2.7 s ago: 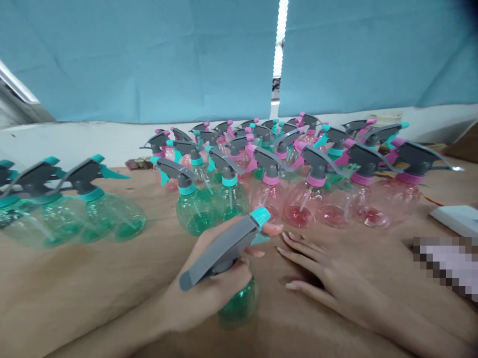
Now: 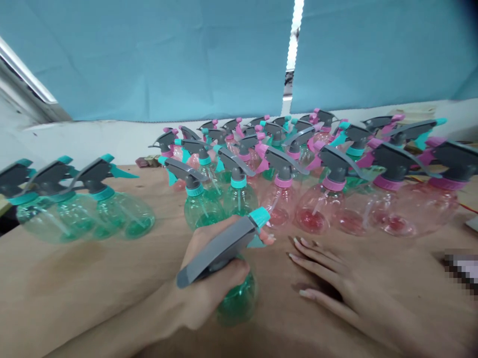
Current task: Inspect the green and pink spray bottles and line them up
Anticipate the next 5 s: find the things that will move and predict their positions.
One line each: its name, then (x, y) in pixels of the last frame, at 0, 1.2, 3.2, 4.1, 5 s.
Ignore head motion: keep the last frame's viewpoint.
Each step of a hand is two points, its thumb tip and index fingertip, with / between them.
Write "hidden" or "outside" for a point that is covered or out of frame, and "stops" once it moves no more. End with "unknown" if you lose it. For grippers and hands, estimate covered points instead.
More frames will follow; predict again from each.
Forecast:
green spray bottle with grey and teal trigger: hidden (237, 262) (231, 254) (231, 254) hidden

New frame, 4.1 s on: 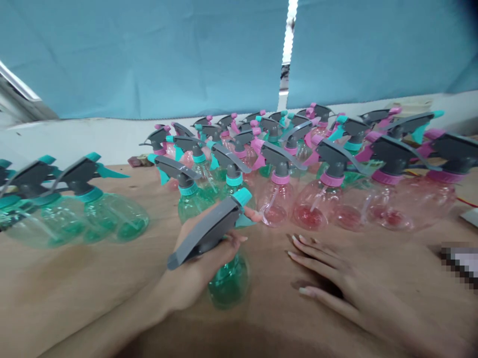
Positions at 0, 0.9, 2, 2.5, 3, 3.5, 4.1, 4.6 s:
green spray bottle with grey and teal trigger: (225, 257) hidden hidden (156, 278) (140, 227) (145, 214) (148, 210) (146, 203)
green spray bottle with grey and teal trigger: (193, 196) (193, 196) (193, 196) (193, 196) (197, 206) (200, 204) (200, 206) (194, 225)
right hand: (305, 292)/(291, 255) (305, 291)/(291, 255) (285, 291)/(276, 250) (225, 249)/(226, 227) (187, 224)/(207, 186) (180, 213)/(199, 190) (182, 217)/(193, 187) (160, 253)/(187, 209)

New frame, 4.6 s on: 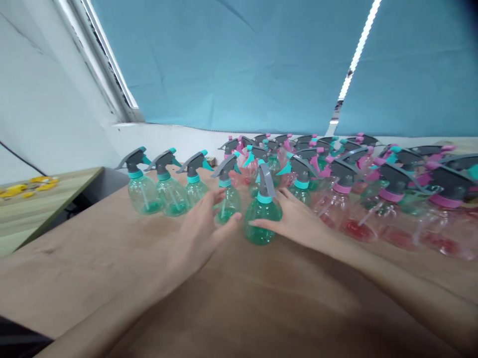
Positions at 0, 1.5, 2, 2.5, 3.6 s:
green spray bottle with grey and teal trigger: (263, 210) hidden hidden hidden (319, 241)
right hand: (252, 220)/(261, 196) (361, 289)/(339, 247) (363, 287)/(342, 248) stops

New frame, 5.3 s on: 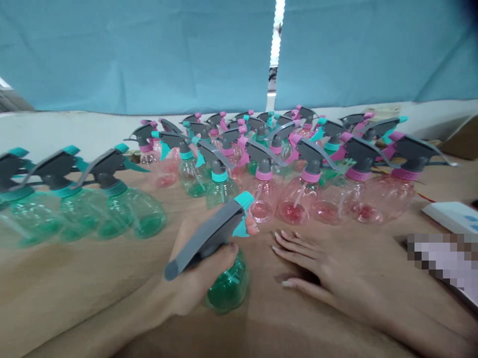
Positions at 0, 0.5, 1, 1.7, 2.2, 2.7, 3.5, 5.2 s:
left hand: (233, 243)/(241, 247) (236, 238)/(222, 247) (241, 233)/(238, 242) (242, 233)/(238, 238) (233, 237)/(241, 229) (235, 235)/(238, 232) (234, 237)/(236, 233) (241, 231)/(242, 227)

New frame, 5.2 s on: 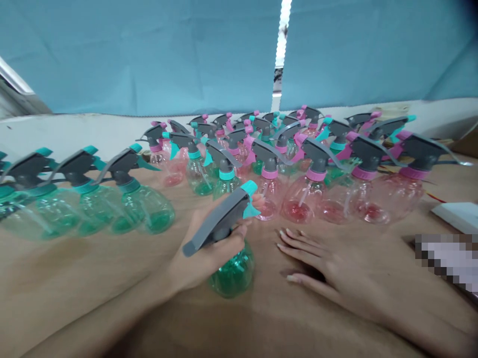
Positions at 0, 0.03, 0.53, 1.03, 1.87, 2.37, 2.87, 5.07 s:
green spray bottle with grey and teal trigger: (229, 245) (229, 245) (228, 247) (193, 230) (180, 198) (177, 198) hidden (180, 191)
green spray bottle with grey and teal trigger: (227, 180) (227, 180) (227, 180) (227, 180) (226, 189) (228, 190) (224, 195) (247, 259)
left hand: (249, 225)/(249, 222) (249, 225)/(249, 222) (254, 242)/(242, 218) (205, 231)/(200, 221) (188, 194)/(186, 184) (180, 199)/(176, 177) unknown
right hand: (293, 279)/(279, 245) (293, 279)/(279, 245) (284, 266)/(272, 243) (240, 212)/(241, 186) (217, 199)/(231, 179) (218, 201)/(232, 184) (212, 205)/(231, 182) (281, 294)/(270, 239)

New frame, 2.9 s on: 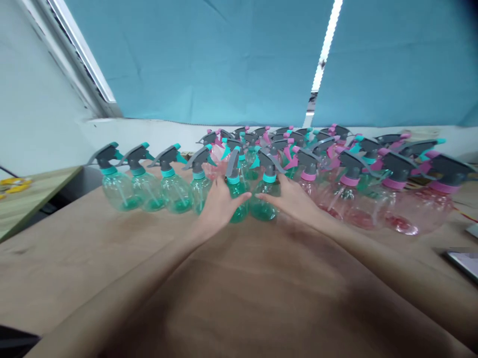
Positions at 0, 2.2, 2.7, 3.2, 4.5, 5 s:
green spray bottle with grey and teal trigger: (267, 187) (304, 222) hidden hidden (297, 216) (299, 218)
right hand: (259, 193)/(271, 178) (316, 269)/(304, 228) (322, 262)/(308, 230) (322, 260)/(308, 231) stops

